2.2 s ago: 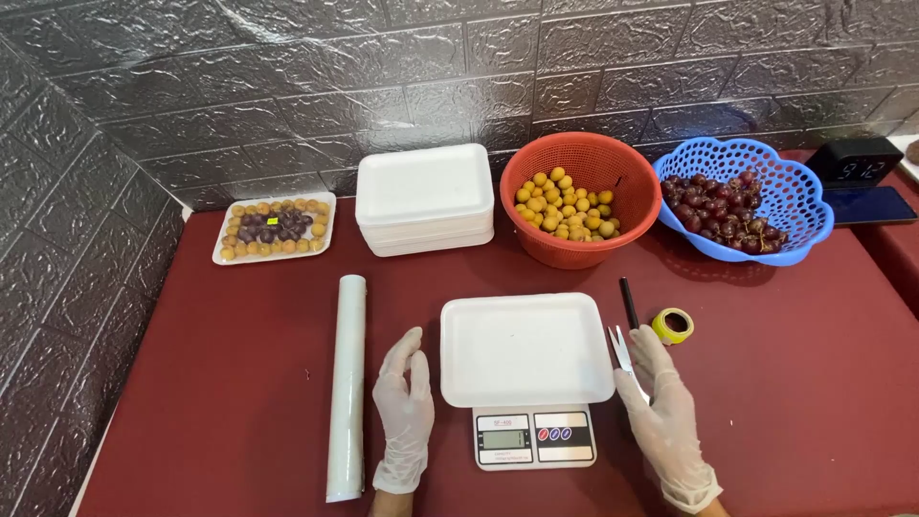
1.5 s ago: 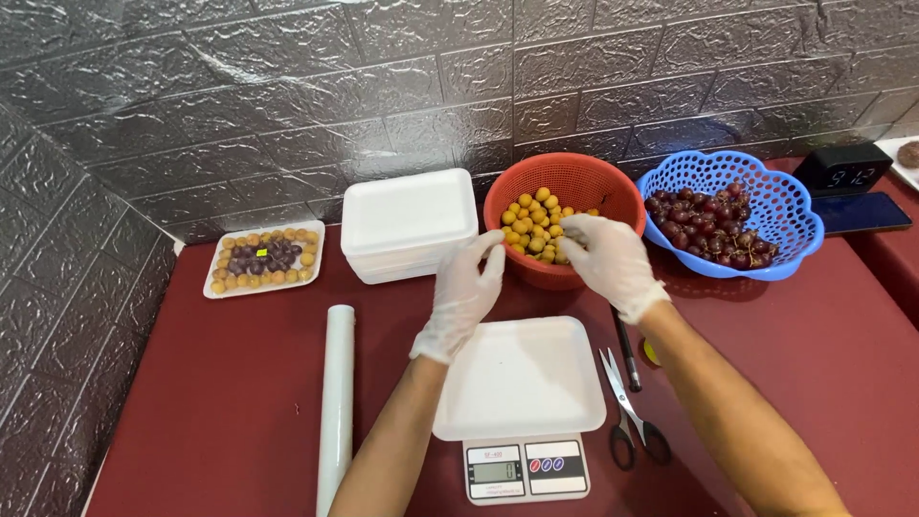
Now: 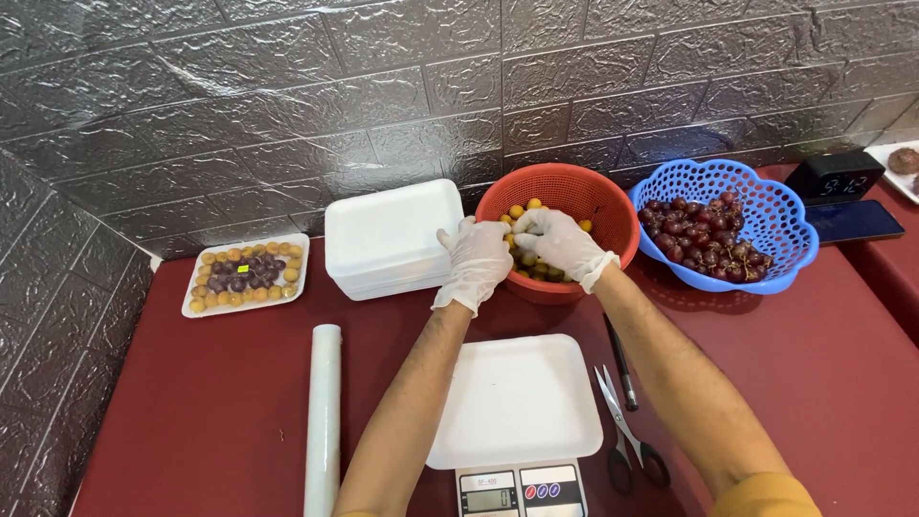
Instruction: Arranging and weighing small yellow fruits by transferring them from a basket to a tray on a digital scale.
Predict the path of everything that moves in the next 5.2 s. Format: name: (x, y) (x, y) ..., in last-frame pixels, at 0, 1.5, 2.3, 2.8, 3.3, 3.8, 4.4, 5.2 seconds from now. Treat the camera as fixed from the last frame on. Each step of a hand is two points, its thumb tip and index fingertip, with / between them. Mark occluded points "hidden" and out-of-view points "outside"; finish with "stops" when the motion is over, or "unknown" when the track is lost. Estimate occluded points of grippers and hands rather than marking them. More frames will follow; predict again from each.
small yellow fruit: hidden hidden hidden (535, 261) (559, 342) (521, 361) (498, 363) (497, 367)
left hand: (506, 246)/(511, 232) (495, 240)/(507, 203) (503, 243)/(514, 219) (531, 275)/(536, 253) (553, 354)/(561, 331) (518, 375)/(523, 348) (496, 378)/(498, 351) (496, 381)/(500, 354)
right hand: (513, 243)/(508, 233) (514, 251)/(510, 236) (513, 248)/(510, 231) (542, 277)/(532, 253) (568, 357)/(559, 335) (533, 375)/(530, 365) (509, 378)/(508, 368) (507, 385)/(506, 361)

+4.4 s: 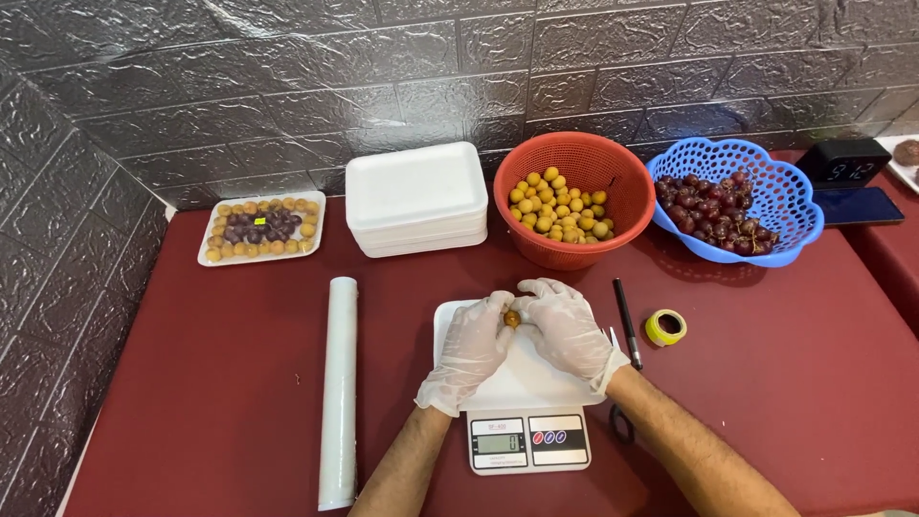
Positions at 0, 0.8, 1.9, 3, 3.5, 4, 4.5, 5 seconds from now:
small yellow fruit: hidden hidden hidden hidden (540, 195) (542, 203) (548, 234) (540, 294)
left hand: (508, 331)/(513, 306) (509, 334)/(514, 308) (524, 216)/(528, 204) (521, 205)/(522, 171) (534, 200)/(535, 190) (538, 212)/(540, 198) (546, 245)/(544, 225) (537, 308)/(538, 287)
right hand: (522, 331)/(521, 322) (520, 337)/(520, 315) (565, 216)/(558, 202) (531, 207)/(534, 199) (540, 206)/(536, 184) (545, 218)/(542, 190) (552, 251)/(546, 223) (545, 309)/(537, 285)

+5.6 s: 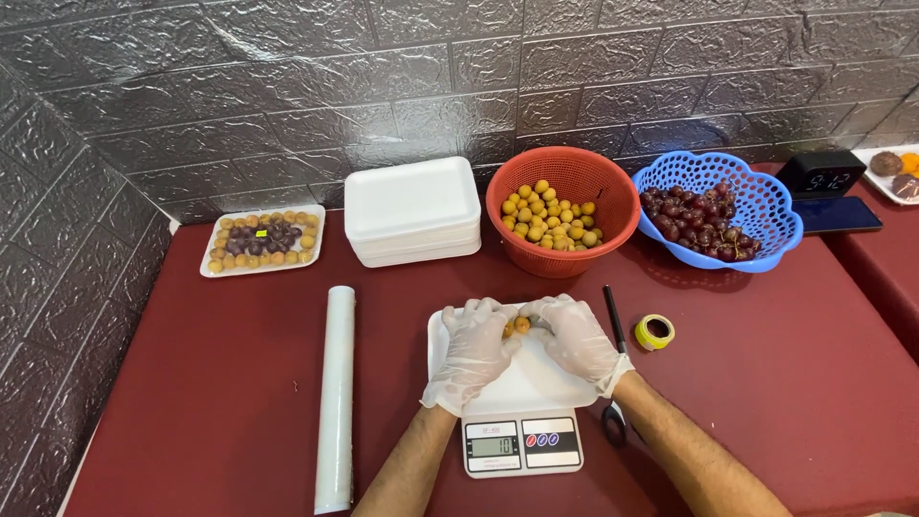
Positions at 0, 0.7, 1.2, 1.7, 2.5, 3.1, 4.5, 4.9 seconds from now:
left hand: (517, 343)/(515, 317) (505, 340)/(514, 316) (506, 342)/(512, 312) (503, 339)/(510, 312) (506, 338)/(508, 315) (507, 340)/(508, 315) (534, 207)/(540, 203) (544, 223)/(549, 218)
right hand: (528, 333)/(519, 321) (528, 334)/(519, 318) (535, 339)/(524, 315) (523, 333)/(517, 318) (520, 336)/(519, 320) (519, 339)/(519, 320) (559, 218)/(553, 203) (561, 241)/(553, 236)

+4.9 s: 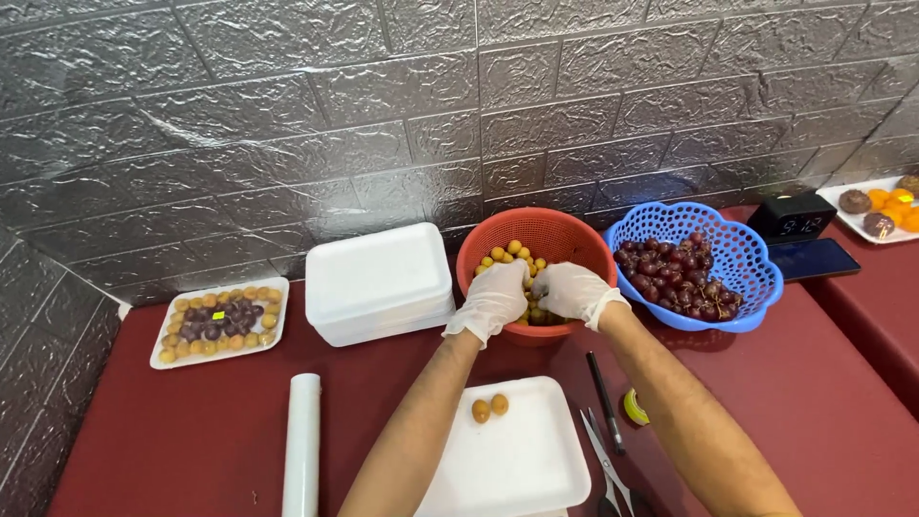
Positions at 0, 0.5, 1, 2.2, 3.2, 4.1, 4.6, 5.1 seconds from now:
small yellow fruit: hidden hidden hidden (537, 299) (519, 395) stops
left hand: (519, 292)/(524, 284) (523, 302)/(527, 286) (529, 301)/(528, 281) (536, 310)/(537, 286) (488, 425)/(491, 391) (481, 421)/(487, 396) (479, 425)/(484, 389) (498, 355)/(495, 328)
right hand: (539, 305)/(531, 298) (539, 321)/(534, 307) (538, 307)/(535, 289) (543, 318)/(540, 292) (535, 412)/(522, 389) (528, 419)/(523, 401) (534, 419)/(526, 394) (557, 338)/(547, 320)

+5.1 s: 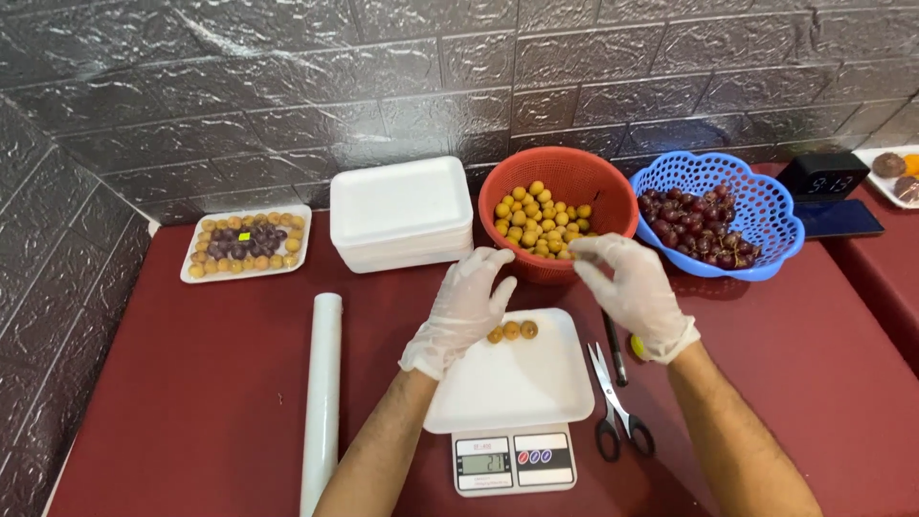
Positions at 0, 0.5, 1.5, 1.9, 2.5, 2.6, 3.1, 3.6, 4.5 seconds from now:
small yellow fruit: hidden hidden hidden hidden (547, 208) (545, 207) (544, 198) (544, 203) (477, 321)
left hand: (515, 282)/(514, 256) (532, 203)/(539, 194) (542, 216)/(549, 206) (539, 221)/(547, 217) (531, 215)/(547, 205) (535, 216)/(549, 206) (542, 207)/(547, 191) (543, 213)/(547, 194) (478, 332)/(482, 309)
right hand: (576, 266)/(568, 248) (556, 215)/(551, 207) (553, 229)/(552, 227) (552, 218)/(547, 215) (551, 210)/(544, 206) (549, 210)/(544, 205) (547, 208)/(543, 195) (547, 220)/(544, 198) (486, 335)/(478, 315)

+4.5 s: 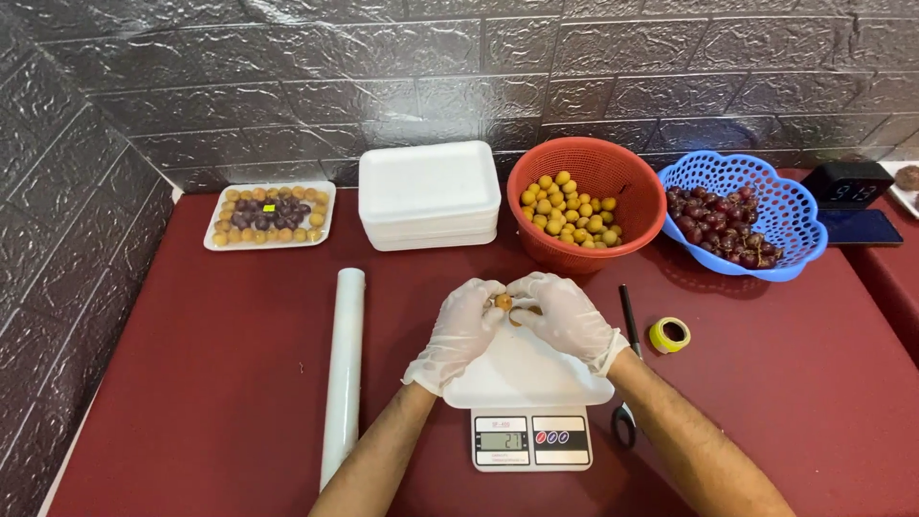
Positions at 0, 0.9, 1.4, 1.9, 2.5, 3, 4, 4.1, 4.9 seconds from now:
left hand: (501, 314)/(506, 291) (498, 330)/(501, 312) (499, 329)/(500, 310) (499, 331)/(499, 306) (513, 288)/(510, 268) (581, 204)/(582, 201) (581, 208)/(578, 210) (580, 208)/(579, 208) (577, 197)/(582, 187)
right hand: (511, 316)/(505, 296) (517, 334)/(519, 312) (517, 335)/(517, 313) (518, 334)/(519, 312) (533, 291)/(527, 272) (595, 202)/(590, 188) (598, 215)/(593, 214) (595, 213)/(588, 210) (583, 205)/(582, 181)

